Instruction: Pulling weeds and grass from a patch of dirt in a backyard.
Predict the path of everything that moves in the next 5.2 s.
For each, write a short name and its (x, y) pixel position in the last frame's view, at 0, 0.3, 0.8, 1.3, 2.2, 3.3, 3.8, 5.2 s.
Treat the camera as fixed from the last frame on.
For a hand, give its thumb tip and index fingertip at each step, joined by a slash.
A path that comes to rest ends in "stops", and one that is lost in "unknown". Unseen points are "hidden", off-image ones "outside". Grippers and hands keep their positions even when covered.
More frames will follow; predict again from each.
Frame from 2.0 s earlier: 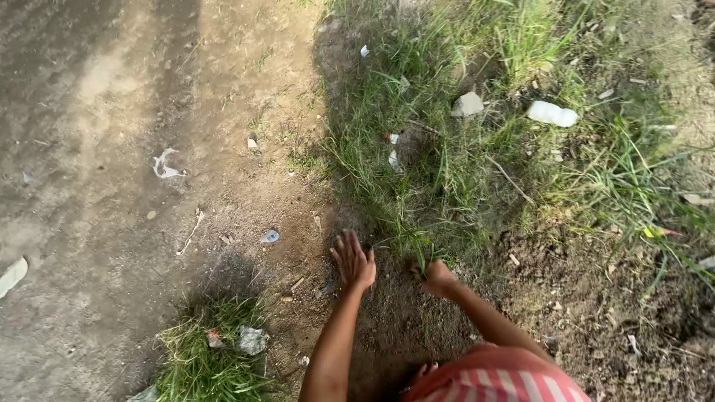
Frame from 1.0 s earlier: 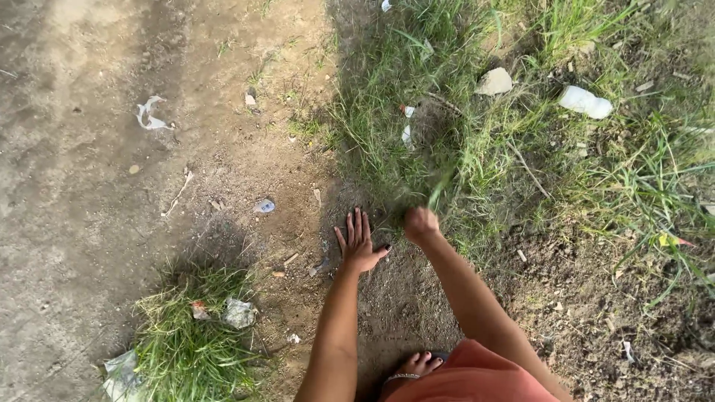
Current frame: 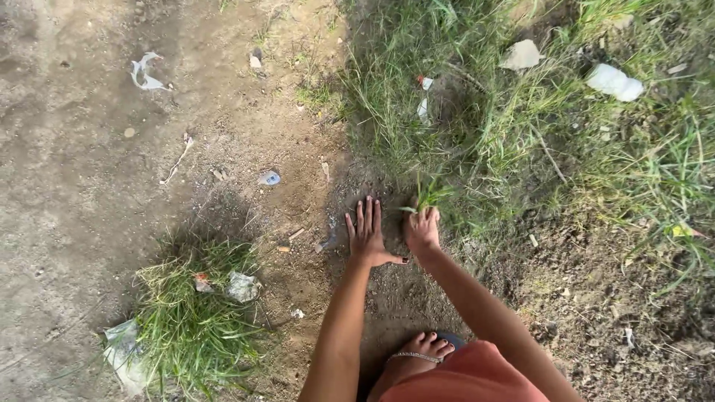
bunch of green grass with roots: (426, 201) (426, 203) (395, 201) (406, 208) (437, 214) (405, 157) (423, 196) (380, 142)
left hand: (402, 265)/(373, 200) (401, 269)/(373, 202) (402, 275)/(357, 217) (403, 277)/(357, 218) (405, 276)/(358, 217) (400, 276)/(358, 217) (404, 273)/(361, 214) (399, 269)/(358, 210)
right hand: (411, 227)/(408, 205) (418, 228)/(409, 211) (386, 231)/(374, 209) (396, 237)/(388, 221) (418, 239)/(413, 222) (395, 184)/(390, 159) (407, 220)/(404, 207) (377, 171)/(371, 151)

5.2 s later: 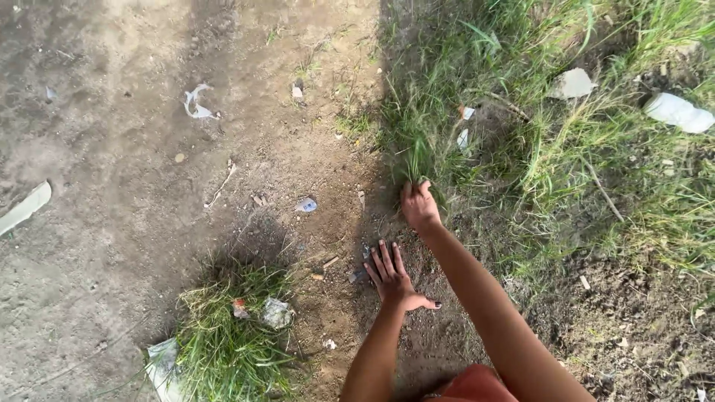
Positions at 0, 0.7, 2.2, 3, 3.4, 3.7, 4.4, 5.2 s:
bunch of green grass with roots: (416, 172) (451, 187) (494, 179) (497, 180) (510, 221) (505, 191) (512, 236) (495, 226)
left hand: (434, 307)/(392, 242) (438, 307)/(396, 241) (446, 306)/(400, 240) (444, 304)/(399, 239) (443, 305)/(398, 241) (450, 293)/(427, 220) stops
right hand: (412, 202)/(406, 181) (438, 215)/(431, 196) (472, 193)/(474, 180) (481, 199)/(481, 178) (489, 239)/(490, 225) (484, 211)/(481, 190) (501, 248)/(503, 243) (473, 238)/(477, 217)

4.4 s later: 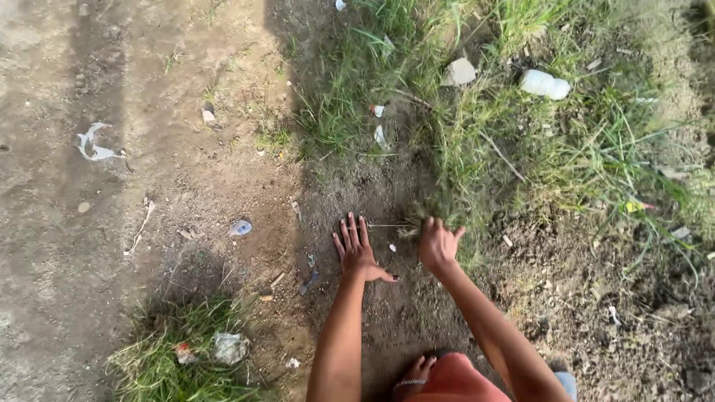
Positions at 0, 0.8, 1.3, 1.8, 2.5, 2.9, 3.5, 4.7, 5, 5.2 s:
bunch of green grass with roots: (436, 217) (419, 211) (421, 223) (409, 238) (430, 209) (425, 283) (437, 224) (439, 265) (440, 209) (445, 208)
right hand: (428, 230)/(430, 225) (403, 227)/(402, 207) (415, 239)/(413, 217) (405, 257)/(404, 236) (409, 221)/(416, 207) (418, 300)/(416, 285) (419, 234)/(424, 226) (437, 285)/(437, 262) (416, 233)/(420, 203) (426, 219)/(434, 206)

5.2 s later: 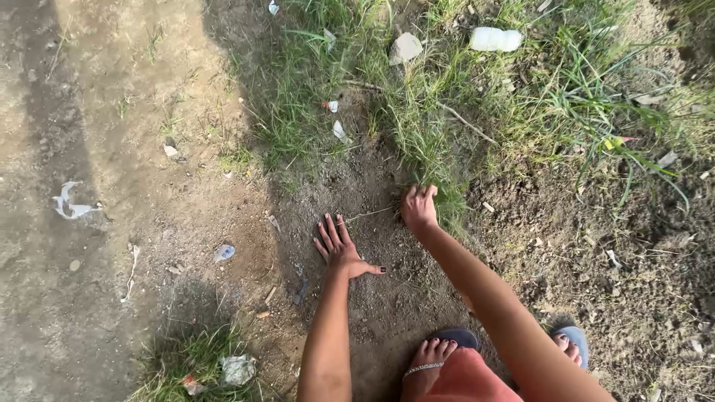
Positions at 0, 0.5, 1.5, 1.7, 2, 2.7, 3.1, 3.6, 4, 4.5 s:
bunch of green grass with roots: (425, 190) (452, 229) (508, 215) (459, 211) (456, 186) (514, 202) (355, 220) (192, 330) hidden hidden
left hand: (381, 273)/(334, 215) (382, 271)/(337, 214) (429, 272)/(395, 207) (432, 279)/(401, 214) (431, 282)/(400, 215) (432, 280)/(398, 214) (346, 220)/(357, 213) (228, 325)/(205, 335) outside (412, 216)/(418, 197)
right hand: (408, 205)/(413, 190) (437, 247)/(438, 236) (503, 232)/(493, 219) (440, 238)/(432, 215) (442, 212)/(445, 197) (498, 215)/(513, 192) (364, 270)/(346, 230) (283, 322)/(251, 297) (321, 268)/(333, 278) (361, 274)/(343, 249)

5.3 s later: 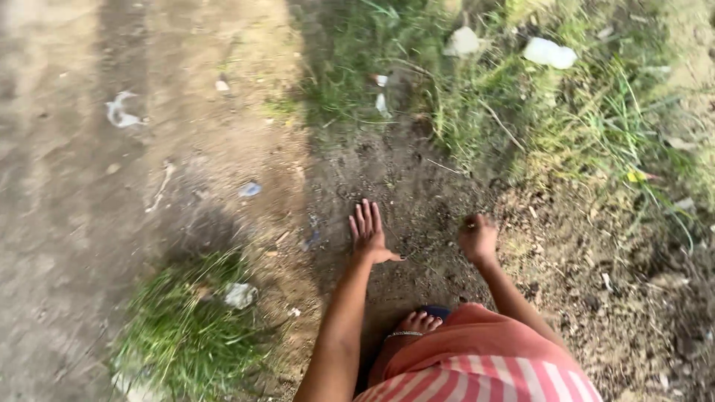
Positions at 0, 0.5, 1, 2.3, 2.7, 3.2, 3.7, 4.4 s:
left hand: (400, 259)/(371, 202) (400, 259)/(369, 202) (404, 259)/(372, 201) (429, 253)/(409, 190) (432, 252)/(415, 188) (436, 254)/(418, 189) (439, 251)/(419, 188) (442, 251)/(421, 187)
right hand: (464, 222)/(466, 220) (437, 195)/(440, 183) (400, 191)/(401, 181) (490, 193)/(487, 203) (443, 173)/(457, 171) (448, 192)/(453, 193) (435, 180)/(441, 181) (471, 167)/(475, 155)

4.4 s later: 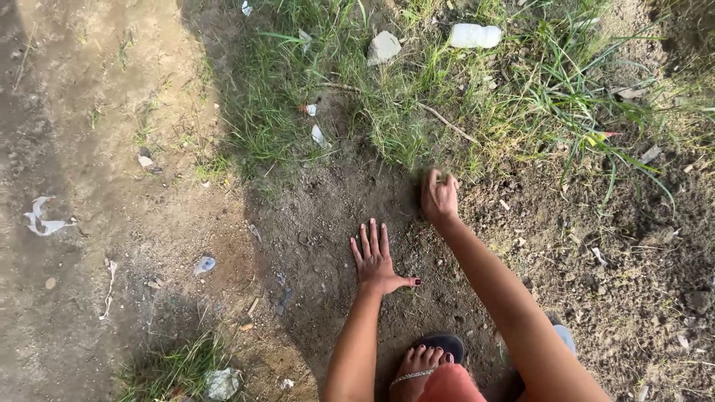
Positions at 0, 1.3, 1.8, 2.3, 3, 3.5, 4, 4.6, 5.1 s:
small tuft of thin weeds: (440, 178) (438, 186) (434, 146) (451, 188) (469, 150) (446, 140) (445, 133) (408, 140) (418, 180)
left hand: (417, 285)/(379, 223) (416, 284)/(381, 221) (415, 282)/(377, 219) (413, 282)/(379, 219) (411, 282)/(378, 218) (412, 260)/(366, 205) (408, 253)/(366, 192) stops
right hand: (426, 187)/(427, 172) (424, 201)/(418, 185) (422, 158)/(428, 145) (445, 197)/(439, 191) (459, 153)/(458, 151) (441, 146)/(433, 148) (428, 143)/(437, 138) (403, 164)/(403, 143) (404, 204)/(395, 186)

